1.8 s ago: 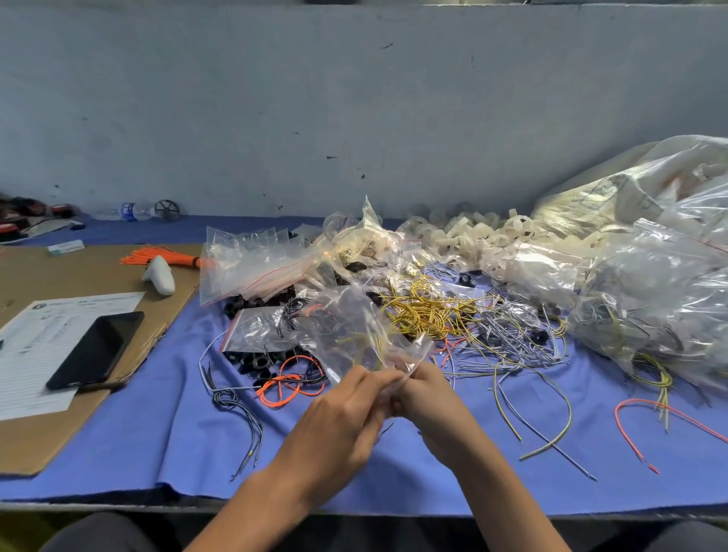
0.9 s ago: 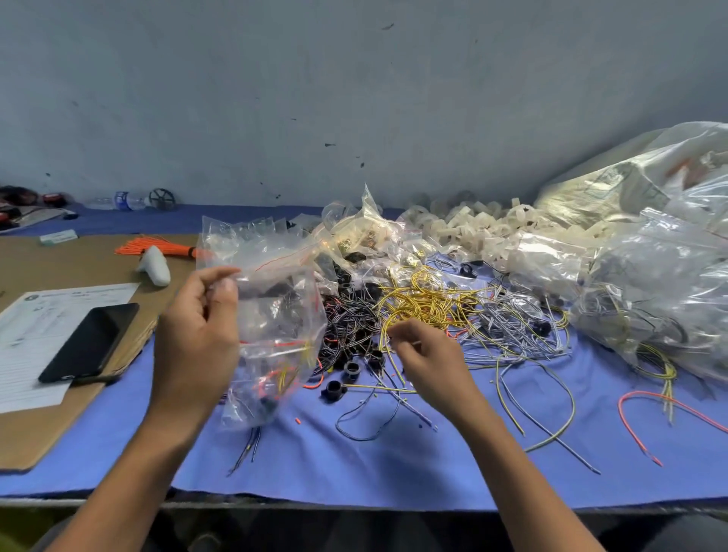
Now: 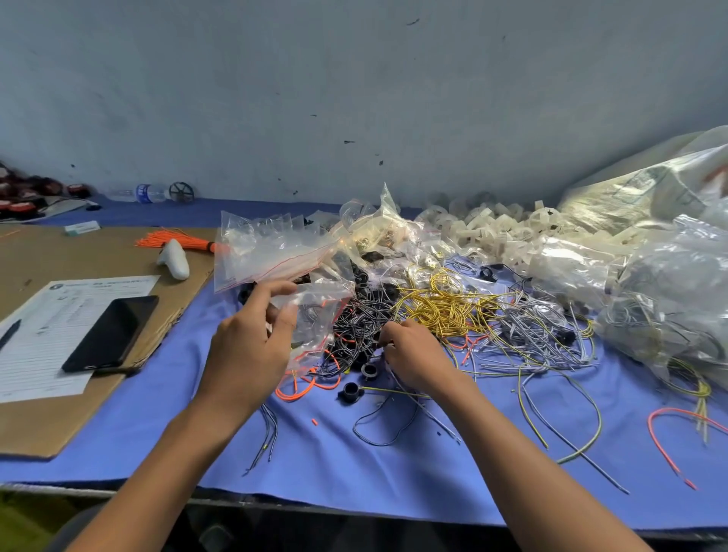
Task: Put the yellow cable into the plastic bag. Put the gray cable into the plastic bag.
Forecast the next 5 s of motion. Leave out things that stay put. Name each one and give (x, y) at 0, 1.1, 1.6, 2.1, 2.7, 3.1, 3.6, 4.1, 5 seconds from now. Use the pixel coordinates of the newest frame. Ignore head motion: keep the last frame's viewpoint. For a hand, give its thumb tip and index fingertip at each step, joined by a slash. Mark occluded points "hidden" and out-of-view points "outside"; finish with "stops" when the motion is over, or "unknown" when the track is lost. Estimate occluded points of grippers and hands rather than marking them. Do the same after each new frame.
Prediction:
clear zip bag with red seal: (309, 319) (318, 375) (321, 378) (328, 379) stops
coiled yellow cable bundle: hidden (292, 371) (307, 379) (312, 375) (312, 373) (313, 374) (314, 374) (314, 375) (304, 385)
coiled black cable bundle: (381, 339) (338, 384) (317, 392) (323, 385) (322, 378) (323, 379) (323, 379) (324, 380) hidden
gray cable bundle: hidden hidden hidden (534, 330) (544, 329) (530, 330) (521, 320) (528, 295) (331, 383)
single yellow wire: (598, 423) (598, 423) (598, 423) (587, 428) (576, 433) (565, 363) (581, 347) (542, 432) (508, 422)
left hand: (293, 305)/(298, 292) (393, 422)/(402, 368) (386, 418)/(397, 374) (371, 389)/(377, 356) (360, 388)/(364, 350) (360, 389)/(365, 353) (357, 390)/(366, 356) (362, 389)/(369, 354) (389, 403)/(396, 361)
right hand: (391, 342)/(384, 336) (370, 384)/(356, 367) (357, 408)/(338, 386) (535, 347)/(524, 334) (555, 340)/(548, 334) (538, 332)/(530, 329) (533, 324)/(528, 307) (546, 323)/(501, 289) (369, 377)/(347, 358)

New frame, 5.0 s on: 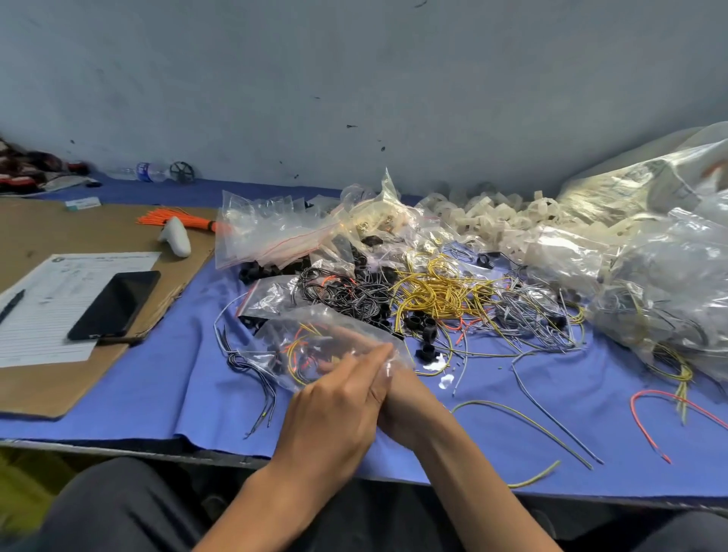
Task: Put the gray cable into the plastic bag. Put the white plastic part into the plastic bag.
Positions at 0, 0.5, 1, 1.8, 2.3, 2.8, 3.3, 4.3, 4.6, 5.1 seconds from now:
clear zip bag with red seal: (328, 347) (324, 348) (341, 337) hidden hidden hidden (350, 347) (350, 352) (330, 348) (325, 315)
coiled yellow cable bundle: (305, 353) (294, 353) (330, 335) hidden hidden hidden (340, 357) (328, 374) (308, 369) (329, 367)
gray cable bundle: (330, 355) (307, 348) (317, 347) hidden hidden hidden (326, 364) (325, 365) (305, 361) hidden
white plastic part: hidden hidden hidden (505, 222) (492, 256) (472, 309) (435, 408) (378, 355) (334, 341) (318, 343)
left hand: (385, 371)/(393, 333) (366, 361)/(376, 333) (387, 336)/(388, 304) unknown
right hand: (366, 350)/(346, 332) (356, 350)/(345, 317) (466, 327)/(453, 317) unknown

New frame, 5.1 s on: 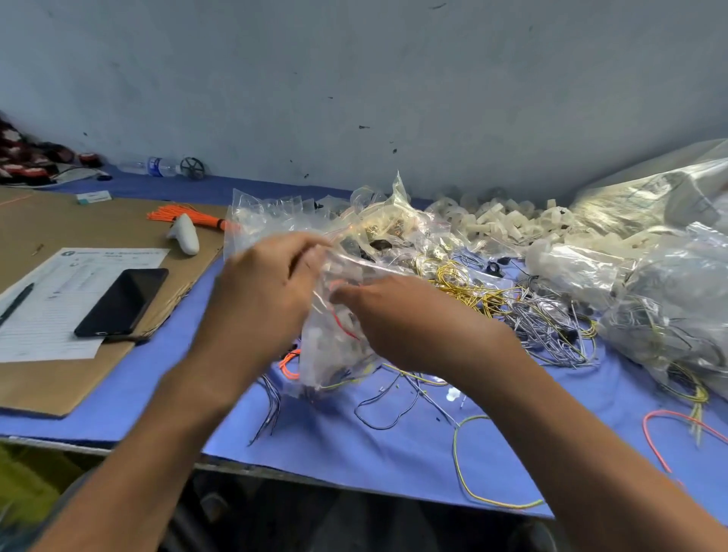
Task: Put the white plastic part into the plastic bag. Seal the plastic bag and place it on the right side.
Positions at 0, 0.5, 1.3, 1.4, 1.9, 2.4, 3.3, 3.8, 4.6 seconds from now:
clear zip bag with red seal: (336, 324) (307, 279) (330, 240) (329, 240) (339, 252) (339, 283) (336, 329) (321, 306) (430, 327)
coiled yellow cable bundle: (339, 379) (309, 342) (320, 281) (322, 280) (319, 293) hidden hidden hidden (442, 361)
white plastic part: (328, 353) (304, 318) (309, 262) (310, 260) (312, 277) hidden hidden (304, 325) (426, 353)
small clear packet of hardware: hidden hidden (428, 236) (427, 236) (445, 212) (458, 203) (342, 317) (339, 287) (431, 313)
left hand: (317, 247)/(331, 247) (292, 174)/(300, 185) (302, 162)/(307, 164) (302, 165)/(307, 166) (321, 192)/(323, 198) (327, 235)/(325, 254) (350, 266)/(361, 266) (320, 262)/(322, 250) (369, 257)/(369, 256)
right hand: (368, 310)/(333, 301) (328, 272)/(339, 263) (439, 259)/(429, 262) (439, 255)/(433, 260) (483, 214)/(472, 207) (551, 221)/(511, 204) (341, 310)/(327, 321) (388, 260)/(376, 264) (483, 253)/(467, 247)

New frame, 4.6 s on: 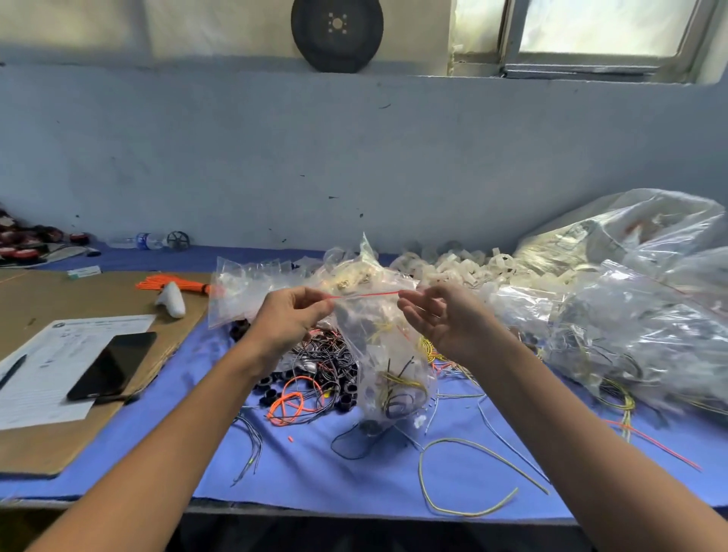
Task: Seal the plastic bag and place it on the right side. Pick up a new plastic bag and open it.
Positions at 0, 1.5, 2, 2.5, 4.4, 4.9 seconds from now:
clear zip bag with red seal: (387, 359) (403, 369) (403, 368) (405, 368) (555, 345) (555, 345)
coiled yellow cable bundle: (398, 387) (410, 407) (413, 405) (412, 405) hidden hidden
coiled black cable bundle: (398, 398) (403, 412) (405, 411) (404, 409) hidden hidden
white plastic part: (384, 381) (398, 386) (397, 382) (400, 378) hidden hidden
small clear packet of hardware: (387, 347) (406, 358) (406, 353) (409, 353) hidden hidden
left hand: (333, 305)/(333, 304) (371, 304)/(369, 311) (361, 305)/(360, 311) (357, 304)/(357, 309) (330, 403)/(333, 414) (255, 313)/(252, 285)
right hand: (421, 295)/(410, 291) (405, 312)/(406, 312) (448, 314)/(449, 314) (473, 312)/(478, 313) (540, 375)/(551, 359) (400, 393)/(396, 389)

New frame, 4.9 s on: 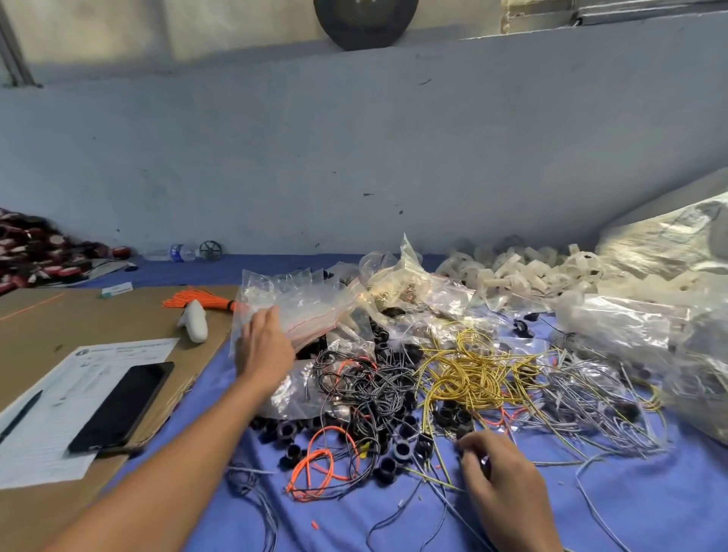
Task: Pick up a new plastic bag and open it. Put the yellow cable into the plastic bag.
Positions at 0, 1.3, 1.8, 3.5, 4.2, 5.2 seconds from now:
clear zip bag with red seal: (290, 313) (378, 390) (394, 411) (369, 417) (371, 417) (348, 424)
black plastic ring: hidden hidden hidden (497, 498) (473, 461) hidden
left hand: (277, 341)/(274, 307) (409, 435)/(409, 423) (429, 442)/(439, 419) (399, 489)/(418, 433) (375, 443)/(359, 410) (391, 465)/(377, 462)
right hand: (461, 456)/(456, 452) (448, 466)/(439, 426) (438, 467)/(434, 462) (361, 494)/(354, 462) (468, 460)/(467, 438) (487, 399)/(455, 374)

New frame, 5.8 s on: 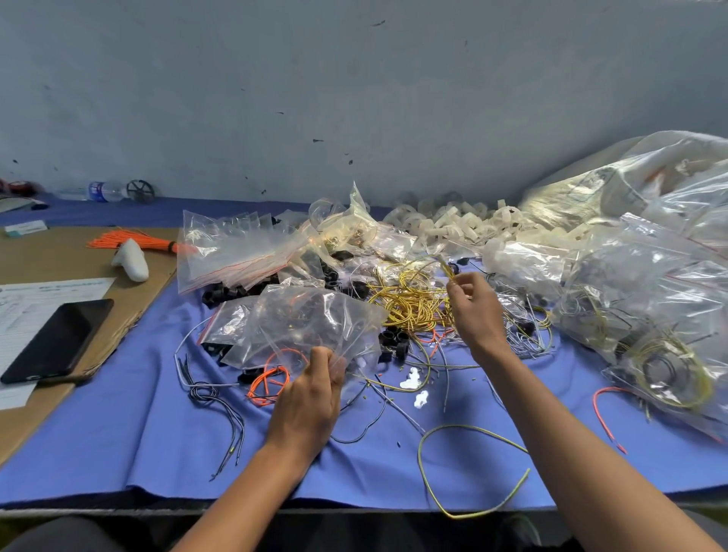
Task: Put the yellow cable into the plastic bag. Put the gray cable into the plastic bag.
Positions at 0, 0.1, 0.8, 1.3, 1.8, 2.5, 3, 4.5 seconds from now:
clear zip bag with red seal: (313, 328) (312, 327) (311, 327) (310, 323) (288, 326) (305, 322) (317, 324) (316, 323)
coiled yellow cable bundle: (448, 273) (465, 267) (396, 370) (343, 331) (308, 320) (306, 336) stops
gray cable bundle: hidden hidden hidden hidden hidden hidden (496, 317) (466, 274)
left hand: (345, 366)/(330, 370) (346, 366)/(331, 370) (348, 367)/(331, 367) (347, 367)/(345, 348) (345, 366)/(344, 354) (334, 361)/(329, 349) (341, 364)/(333, 358) (340, 364)/(332, 358)
right hand: (450, 282)/(449, 285) (465, 283)/(460, 288) (405, 376)/(399, 368) (341, 353)/(330, 336) (303, 312)/(299, 319) (373, 348)/(355, 347) (495, 332)/(497, 317) (483, 276)/(472, 283)

